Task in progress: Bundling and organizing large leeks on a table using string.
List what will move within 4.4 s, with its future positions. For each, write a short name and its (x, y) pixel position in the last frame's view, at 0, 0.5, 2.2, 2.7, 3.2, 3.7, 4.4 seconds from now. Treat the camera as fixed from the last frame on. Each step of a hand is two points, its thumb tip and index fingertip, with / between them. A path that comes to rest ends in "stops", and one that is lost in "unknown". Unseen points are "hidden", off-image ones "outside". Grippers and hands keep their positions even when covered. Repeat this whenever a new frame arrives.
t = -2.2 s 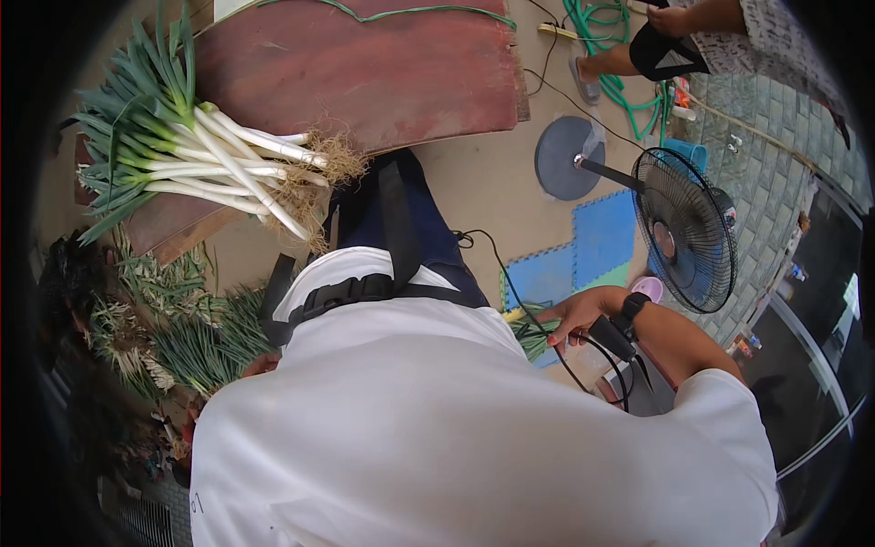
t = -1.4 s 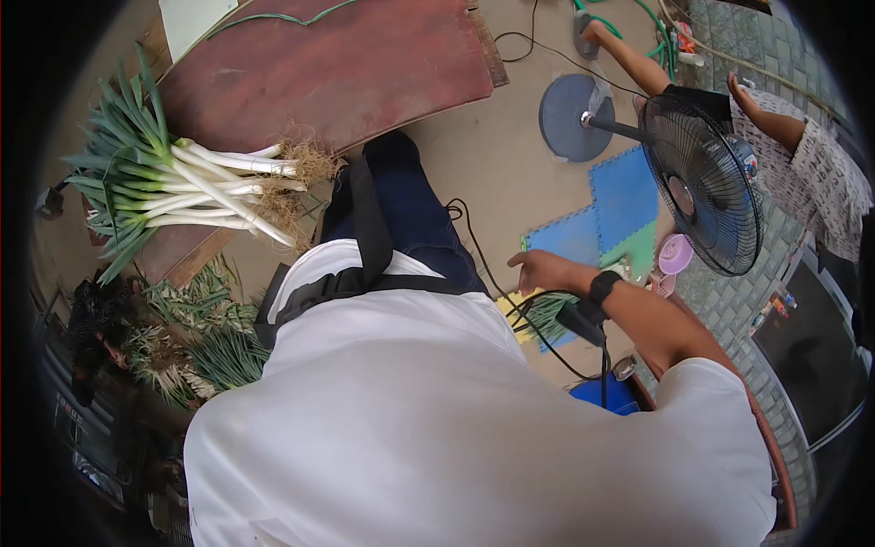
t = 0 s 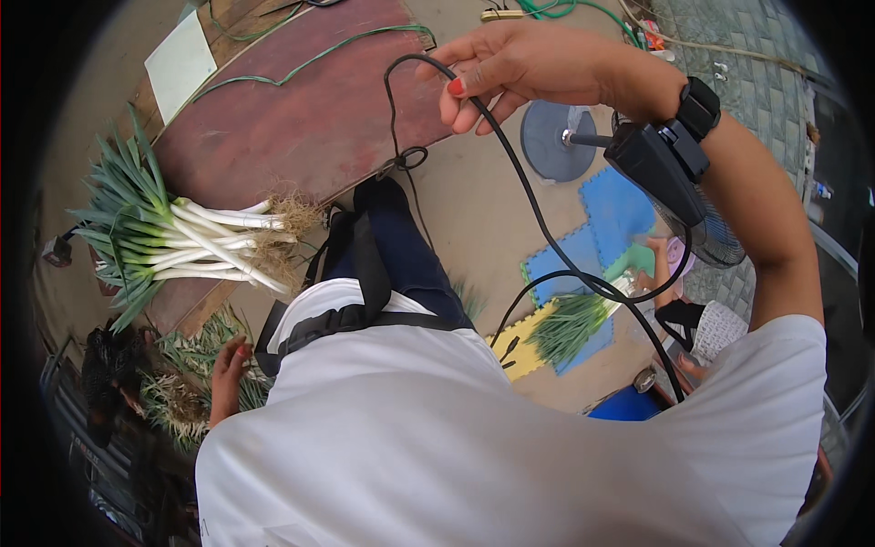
left hand: (242, 349)/(245, 339) (496, 278)/(522, 237) (488, 278)/(495, 259) (515, 339)/(562, 314) (532, 253)/(537, 245) (436, 211)/(454, 174) (222, 334)/(224, 310)
right hand: (446, 77)/(426, 72) (321, 3)/(335, 5) (546, 1)/outside outside (463, 324)/(471, 333) (540, 298)/(512, 283) (573, 74)/(561, 73)

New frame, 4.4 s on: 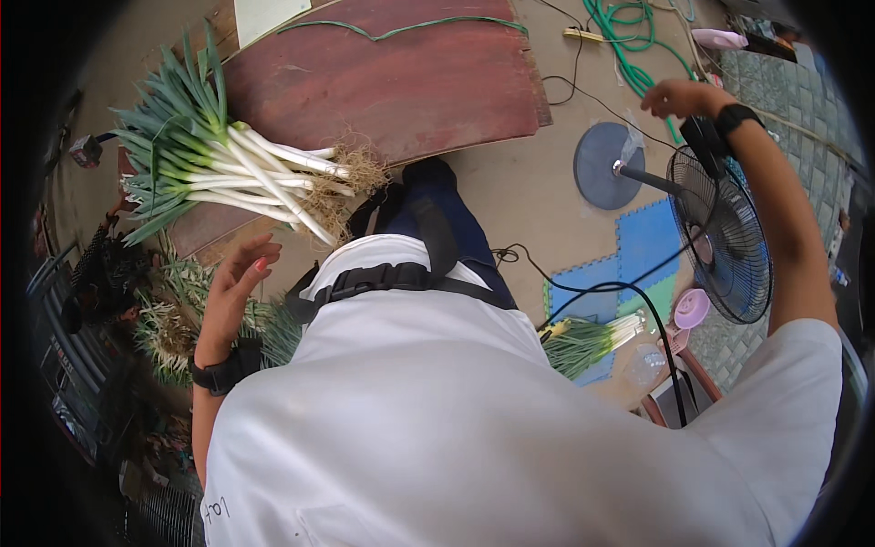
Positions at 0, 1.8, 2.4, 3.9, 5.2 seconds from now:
large leek with forked leaves: (239, 153) (239, 153) (239, 153) (239, 153) (246, 109)
left hand: (264, 263)/(270, 239) (520, 105)/(500, 85) (275, 208)/(276, 203) (263, 164)/(269, 161) (288, 150)/(270, 138)

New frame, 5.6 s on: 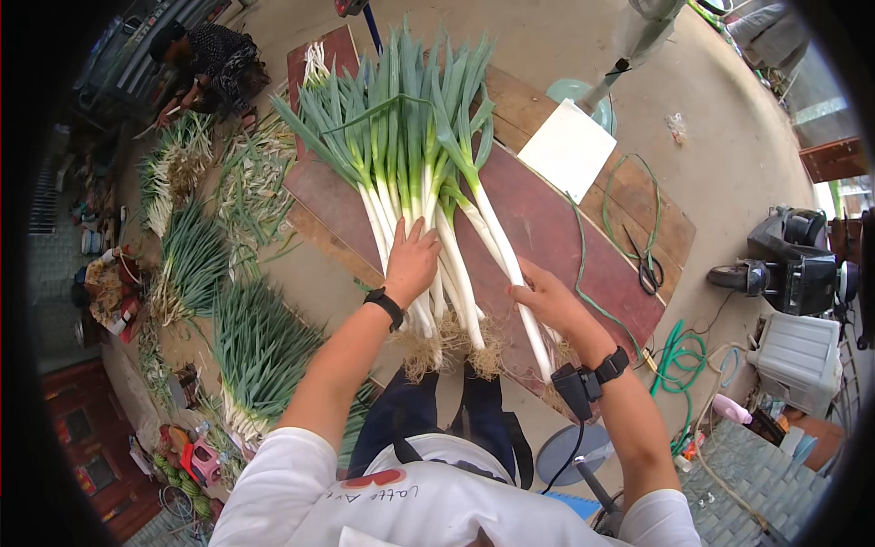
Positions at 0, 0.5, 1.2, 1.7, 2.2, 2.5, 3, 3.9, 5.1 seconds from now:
bunch of large leeks: (399, 191) (407, 192) (420, 188) stops
large leek with forked leaves: (483, 202) (575, 214) (578, 254) (589, 261) (600, 228) (579, 239) (588, 240) (595, 243) (602, 243)
green string: (577, 284) (577, 284) (577, 284) (577, 284) (577, 284) (577, 284) (564, 311) (670, 307) (479, 80)
left hand: (431, 257)/(433, 247) (464, 266)/(464, 238) (544, 298)/(546, 308) (568, 312)/(568, 313) (560, 290)/(563, 278) (522, 318)/(522, 306) (520, 320)/(517, 313) (531, 327)/(522, 318) (499, 56)/(517, 45)
right hand: (510, 292)/(503, 264) (603, 313)/(598, 292) (541, 304)/(549, 288) (556, 325)/(565, 307) (514, 322)/(512, 318) (540, 331)/(548, 320) (569, 322)/(567, 316) (660, 317)/(655, 306) (572, 300)/(577, 285)

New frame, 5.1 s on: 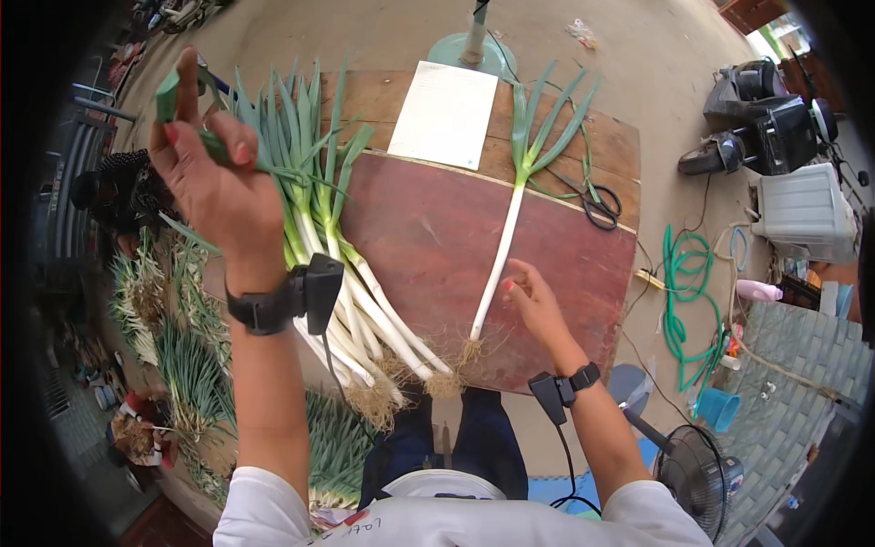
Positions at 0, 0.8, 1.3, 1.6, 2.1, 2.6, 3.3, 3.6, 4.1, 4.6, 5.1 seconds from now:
large leek with forked leaves: (517, 202) (517, 202) (513, 205) (514, 203) (492, 162) (480, 197) (478, 197) (478, 197) (502, 189) stops
green string: (226, 144) (458, 222) (434, 216) (658, 272) (577, 191) (500, 267) (474, 265) (471, 266) (464, 256) (464, 256) (470, 250)
left hand: (187, 131)/(201, 98) (434, 287)/(434, 262) (441, 302)/(441, 277) (488, 303)/(471, 292) (446, 265)/(435, 265) (491, 304)/(478, 301) (425, 275)/(419, 273) (420, 295)/(411, 282) (383, 272)/(367, 242) (338, 281)/(336, 264) (379, 308)/(383, 291)
right hand: (507, 285)/(509, 263) (473, 316)/(472, 311) (459, 246)/(473, 233) (741, 322)/(751, 312) (499, 298)/(486, 274) (523, 278)/(512, 265) (592, 284)/(594, 269) (528, 285)/(535, 284) (486, 291)/(501, 293) (527, 274)/(539, 267) (565, 287)/(567, 274)

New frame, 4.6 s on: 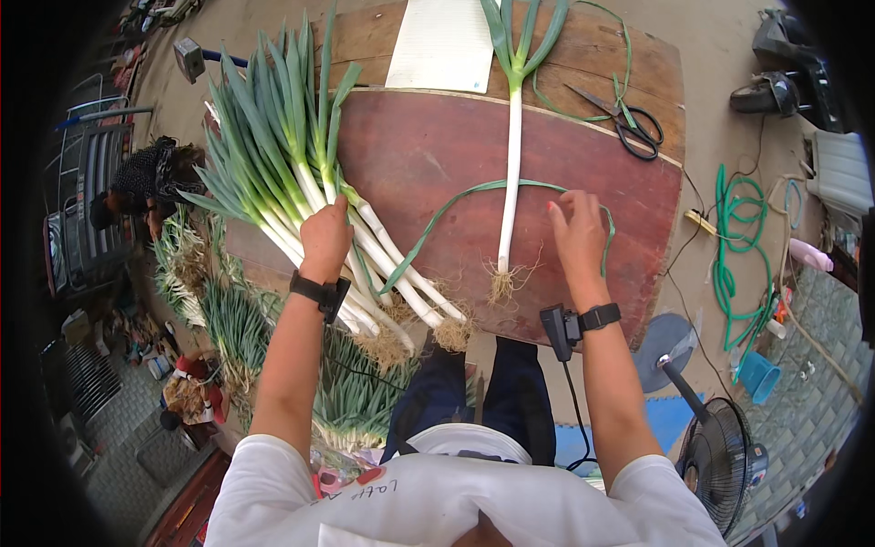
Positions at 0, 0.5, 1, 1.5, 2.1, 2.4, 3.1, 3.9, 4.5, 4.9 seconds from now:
large leek with forked leaves: (515, 112) (515, 112) (515, 112) (515, 112) (505, 105) (445, 86) (446, 255) (468, 92) (458, 138) (501, 210)
green string: (472, 190) (483, 184) (492, 185) (478, 185) (787, 207) (607, 108) (552, 196) stops
left hand: (345, 226)/(342, 210) (388, 252)/(391, 233) (364, 142)/(378, 102) (464, 207)/(446, 180) (496, 221)/(495, 217) (437, 244)/(459, 227) (391, 338)/(366, 254) (445, 183)/(467, 160) (458, 201)/(484, 185) (502, 299)/(513, 282)
right hand: (550, 210)/(564, 202) (597, 226)/(600, 212) (625, 244)/(622, 236) (591, 219)/(594, 210) (813, 299)/(817, 291) (619, 188)/(609, 163) (526, 293)/(508, 253) (510, 234)/(451, 229) (516, 405)/(500, 372) (624, 336)/(625, 328)

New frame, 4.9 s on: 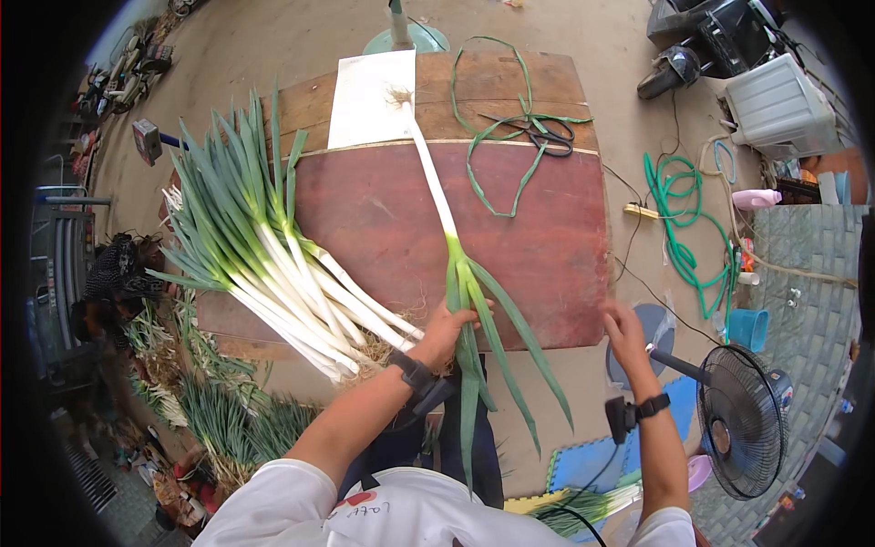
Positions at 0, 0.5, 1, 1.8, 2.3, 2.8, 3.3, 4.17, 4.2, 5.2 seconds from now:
bunch of large leeks: (267, 257) (267, 257) (267, 257) (267, 257) (267, 257) (267, 257) (241, 272) (232, 264) stops
large leek with forked leaves: (448, 230) (473, 259) (590, 319) (425, 160) (440, 162) stops
large leek: (293, 243) (293, 243) (293, 243) (293, 243) (293, 243) (293, 243) (271, 260) (251, 273) (250, 274) (435, 162)
large leek: hidden hidden hidden hidden hidden (240, 296) (216, 279) (211, 280) (213, 278) (235, 151)
green string: (492, 208) (492, 208) (492, 208) (489, 195) (505, 99) (486, 107) stops
left hand: (470, 316)/(476, 300) (490, 350)/(490, 332) (481, 331)/(484, 263) (452, 270)/(435, 246) (456, 325)/(445, 298) (304, 321)/(280, 339) (262, 322)/(239, 299) (243, 335)/(233, 329) (242, 335)/(234, 328) (272, 252)/(258, 237)
right hand: (596, 320)/(595, 313) (485, 252)/(491, 225) (608, 323)/(582, 297) (496, 221)/(494, 204) (517, 126)/(516, 112) (376, 310)/(388, 275) (317, 349)/(321, 322) (259, 293)/(268, 284) (260, 291)/(269, 281) (441, 177)/(431, 181)

